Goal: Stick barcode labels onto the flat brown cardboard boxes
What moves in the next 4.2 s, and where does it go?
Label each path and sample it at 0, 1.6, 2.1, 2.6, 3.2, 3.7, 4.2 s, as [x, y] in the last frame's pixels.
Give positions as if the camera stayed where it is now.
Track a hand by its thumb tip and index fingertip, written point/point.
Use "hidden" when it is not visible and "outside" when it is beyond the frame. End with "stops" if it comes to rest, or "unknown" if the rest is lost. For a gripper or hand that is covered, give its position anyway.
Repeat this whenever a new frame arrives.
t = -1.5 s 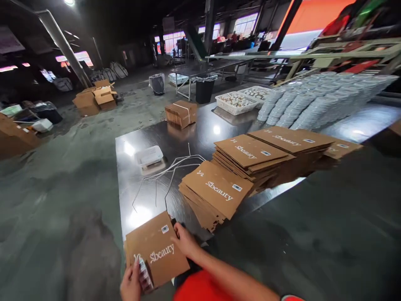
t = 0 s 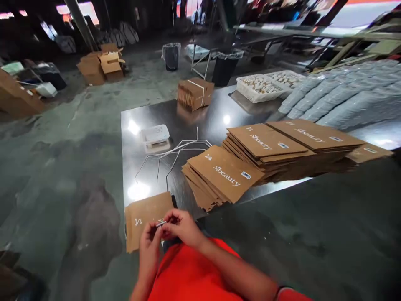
strip of barcode labels: [161, 227] [155, 232] [155, 232] [156, 231] [158, 230] [167, 229] [164, 224]
flat brown cardboard box: [149, 217] [149, 217] [149, 217] [155, 220] [220, 176] [226, 174] [226, 174]
left hand: [164, 227]/[162, 229] [153, 222]/[153, 232] [152, 224]/[155, 230] unknown
right hand: [162, 227]/[165, 224] [166, 206]/[169, 208] [173, 203]/[174, 200] [169, 209]/[168, 207] [242, 180]/[253, 180] [233, 185]/[235, 180] [165, 221]/[163, 217]

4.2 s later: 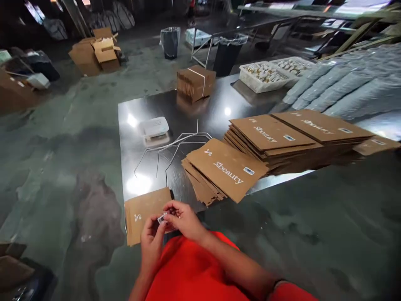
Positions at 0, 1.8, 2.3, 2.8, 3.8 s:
strip of barcode labels: [163, 220] [160, 226] [148, 227] [135, 229] [160, 221]
flat brown cardboard box: [149, 214] [149, 214] [155, 214] [195, 173] [226, 168]
left hand: [163, 221]/[162, 218] [156, 213]/[158, 222] unknown
right hand: [164, 217]/[163, 213] [166, 199]/[169, 196] [173, 208]/[171, 204] [235, 177]/[243, 167] [163, 220]/[162, 217]

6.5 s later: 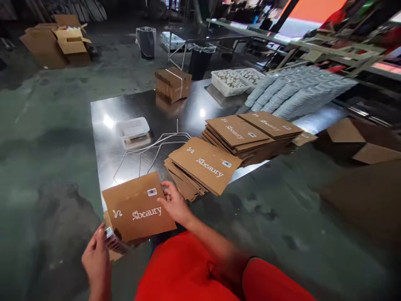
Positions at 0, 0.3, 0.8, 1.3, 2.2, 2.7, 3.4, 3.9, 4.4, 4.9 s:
strip of barcode labels: [113, 241] [132, 233] [150, 221] [146, 227] [143, 228] [143, 227] [135, 230] [126, 234] [150, 221] [141, 229]
flat brown cardboard box: [139, 208] [206, 163] [208, 163] [208, 163] [208, 163] [208, 163] [208, 163] hidden hidden hidden
flat brown cardboard box: hidden [133, 220] [133, 220] [133, 220] [133, 220] [133, 220] [170, 185] [196, 159] [207, 164] [207, 164]
left hand: [106, 228]/[107, 226] [125, 218]/[128, 216] [144, 219]/[149, 218] [142, 223]/[144, 234] [139, 219]/[142, 226] [139, 218]/[141, 227] unknown

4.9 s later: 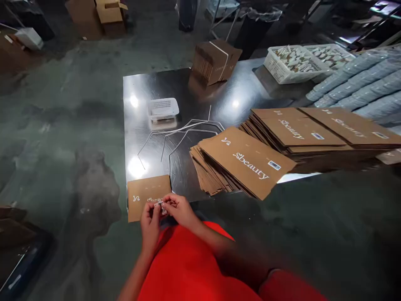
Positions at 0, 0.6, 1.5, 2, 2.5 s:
strip of barcode labels: [162, 208] [154, 208] [154, 207] [143, 208] [129, 210]
flat brown cardboard box: [150, 197] [150, 197] [150, 197] [151, 197] [155, 187]
left hand: [160, 204]/[161, 210] [151, 198]/[154, 200] [151, 197]/[153, 201] unknown
right hand: [162, 205]/[162, 204] [168, 186]/[167, 188] [164, 187]/[168, 186] [173, 189]/[173, 187] [179, 183]/[184, 170]

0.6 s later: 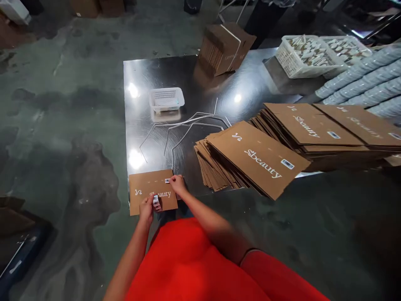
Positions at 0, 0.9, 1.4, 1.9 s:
strip of barcode labels: [157, 202] [157, 202] [147, 203] [133, 205]
flat brown cardboard box: [153, 191] [153, 191] [153, 192] [162, 184]
right hand: [171, 181]/[170, 183] [167, 181]/[170, 181] [176, 184]/[175, 182] [187, 180]/[192, 165]

